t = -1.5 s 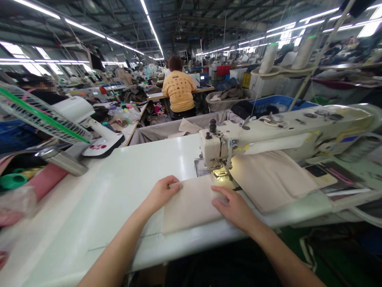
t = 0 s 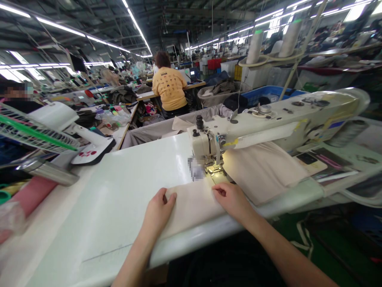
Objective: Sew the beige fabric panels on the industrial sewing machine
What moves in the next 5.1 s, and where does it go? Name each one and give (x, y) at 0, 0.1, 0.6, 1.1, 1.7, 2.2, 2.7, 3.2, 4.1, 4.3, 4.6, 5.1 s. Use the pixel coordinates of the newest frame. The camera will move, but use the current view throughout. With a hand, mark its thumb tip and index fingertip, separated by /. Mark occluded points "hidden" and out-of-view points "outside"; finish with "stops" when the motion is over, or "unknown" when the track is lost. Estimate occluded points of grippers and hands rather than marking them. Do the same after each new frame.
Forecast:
beige fabric panel: (193, 205) (193, 204) (190, 206) (187, 194) (185, 192) (184, 191) (182, 171) (181, 167) (165, 168) (186, 186) (190, 195) (195, 202)
left hand: (174, 194)/(169, 201) (174, 194)/(170, 201) (208, 208)/(211, 188) (206, 202)/(207, 183) (204, 199)/(206, 181) (208, 218)/(218, 204) (203, 192)/(209, 182) (200, 182)/(205, 172) (154, 167)/(156, 157) (166, 186)/(172, 170) (178, 206)/(184, 193) (186, 199)/(184, 183)
right hand: (215, 191)/(211, 193) (215, 191)/(210, 193) (216, 197)/(209, 191) (212, 189)/(204, 184) (211, 189)/(203, 182) (221, 208)/(212, 199) (211, 183)/(206, 183) (212, 186)/(206, 182) (214, 190)/(209, 186) (217, 187)/(211, 184) (204, 200)/(200, 192) (216, 193)/(215, 188)

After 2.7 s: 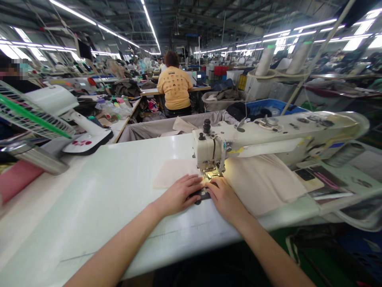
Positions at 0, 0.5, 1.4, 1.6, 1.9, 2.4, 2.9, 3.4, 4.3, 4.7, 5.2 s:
beige fabric panel: (180, 173) (180, 168) (164, 168) (183, 190) (186, 199) (190, 207) (189, 207) (187, 206) (182, 198) (182, 194) (181, 190)
left hand: (200, 198)/(207, 187) (198, 186)/(204, 177) (153, 166)/(156, 156) (162, 187)/(170, 171) (173, 209)/(180, 196) (181, 203)/(180, 185) (180, 201)/(178, 184) (180, 200)/(174, 183) (203, 202)/(203, 183) (203, 199)/(203, 181) (203, 219)/(213, 206)
right hand: (209, 189)/(203, 188) (209, 192)/(204, 187) (211, 196)/(207, 192) (215, 194)/(209, 190) (201, 206)/(197, 197) (214, 200)/(212, 195) (207, 199)/(203, 195) (209, 198)/(204, 196) (209, 196)/(203, 193) (209, 194)/(202, 190) (216, 209)/(207, 202)

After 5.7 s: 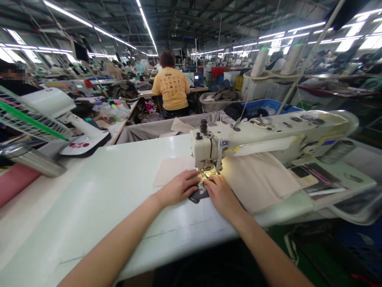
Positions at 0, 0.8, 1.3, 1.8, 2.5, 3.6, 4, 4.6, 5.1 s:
beige fabric panel: (180, 171) (172, 171) (168, 183) (173, 188) (181, 196) hidden hidden hidden hidden
beige fabric panel: (257, 180) (257, 180) (257, 180) (257, 180) (257, 180) (256, 174) (256, 181) (230, 226) (187, 241)
left hand: (197, 188)/(203, 181) (190, 184)/(190, 170) (179, 197)/(187, 186) unknown
right hand: (207, 186)/(202, 185) (208, 192)/(203, 189) (207, 193)/(203, 190) (209, 192)/(203, 189) (215, 192)/(205, 190) (239, 196)/(244, 196) (240, 191)/(245, 200) (201, 247)/(201, 251) (216, 240)/(201, 237)

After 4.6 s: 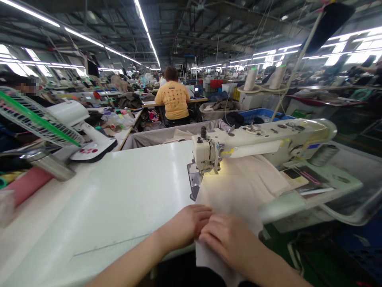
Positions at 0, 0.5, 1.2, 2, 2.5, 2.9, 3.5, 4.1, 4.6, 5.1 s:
beige fabric panel: (227, 214) (190, 228) (190, 200) (191, 201) (186, 201) (185, 193) (184, 191) (183, 182) (182, 169) (179, 168)
left hand: (213, 234)/(223, 224) (172, 240)/(184, 228) (171, 203)/(168, 211) (171, 201)/(168, 210) (202, 204)/(204, 188) (203, 200)/(204, 186) (203, 198)/(204, 184) (201, 206)/(209, 199) (195, 185)/(204, 180) (196, 183)/(199, 173)
right hand: (203, 236)/(203, 240) (217, 234)/(203, 231) (207, 199)/(204, 199) (206, 197)/(202, 196) (209, 200)/(202, 195) (207, 196)/(201, 191) (206, 194)/(200, 189) (211, 200)/(205, 197) (206, 189)/(203, 187) (207, 193)/(203, 189)

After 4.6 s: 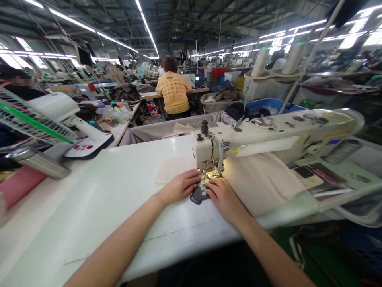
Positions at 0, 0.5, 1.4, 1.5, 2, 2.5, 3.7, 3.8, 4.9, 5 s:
beige fabric panel: (180, 170) (177, 169) (183, 188) (183, 194) (186, 205) (186, 203) (187, 205) (186, 206) (183, 195) (183, 195)
left hand: (196, 185)/(205, 180) (196, 183)/(199, 171) (167, 189)/(176, 173) (175, 201)/(185, 189) (200, 210)/(201, 190) (198, 206)/(202, 185) (192, 201)/(199, 186) (193, 204)/(204, 191) (202, 197)/(204, 181) (202, 197)/(205, 182)
right hand: (207, 190)/(204, 187) (209, 195)/(204, 190) (214, 193)/(209, 192) (213, 195)/(207, 193) (210, 204)/(204, 198) (213, 200)/(212, 194) (209, 201)/(204, 198) (209, 201)/(206, 200) (208, 194)/(202, 190) (209, 194)/(202, 191)

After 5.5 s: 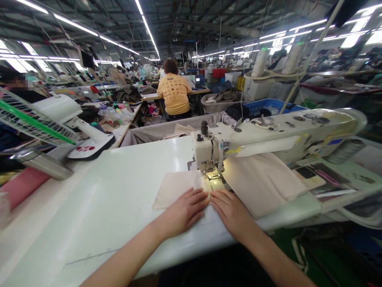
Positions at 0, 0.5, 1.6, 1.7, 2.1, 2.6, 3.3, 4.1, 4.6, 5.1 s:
beige fabric panel: (181, 190) (180, 171) (173, 154) stops
beige fabric panel: (261, 183) (261, 183) (255, 181) (255, 181) (236, 224) (195, 239) (192, 207) (195, 206) (185, 201) (183, 198)
left hand: (203, 215)/(214, 203) (199, 185)/(206, 180) (194, 173)/(192, 164) (195, 178)/(194, 175) (219, 236)/(231, 222) (171, 254)/(185, 238) (173, 204)/(171, 208) (173, 204)/(172, 199) (203, 206)/(205, 189) (200, 203)/(205, 186)
right hand: (214, 204)/(206, 198) (209, 188)/(203, 186) (235, 185)/(243, 194) (236, 183)/(243, 193) (208, 243)/(213, 252) (228, 244)/(209, 246) (215, 203)/(211, 204) (215, 205)/(212, 208) (209, 202)/(204, 196) (209, 198)/(203, 194)

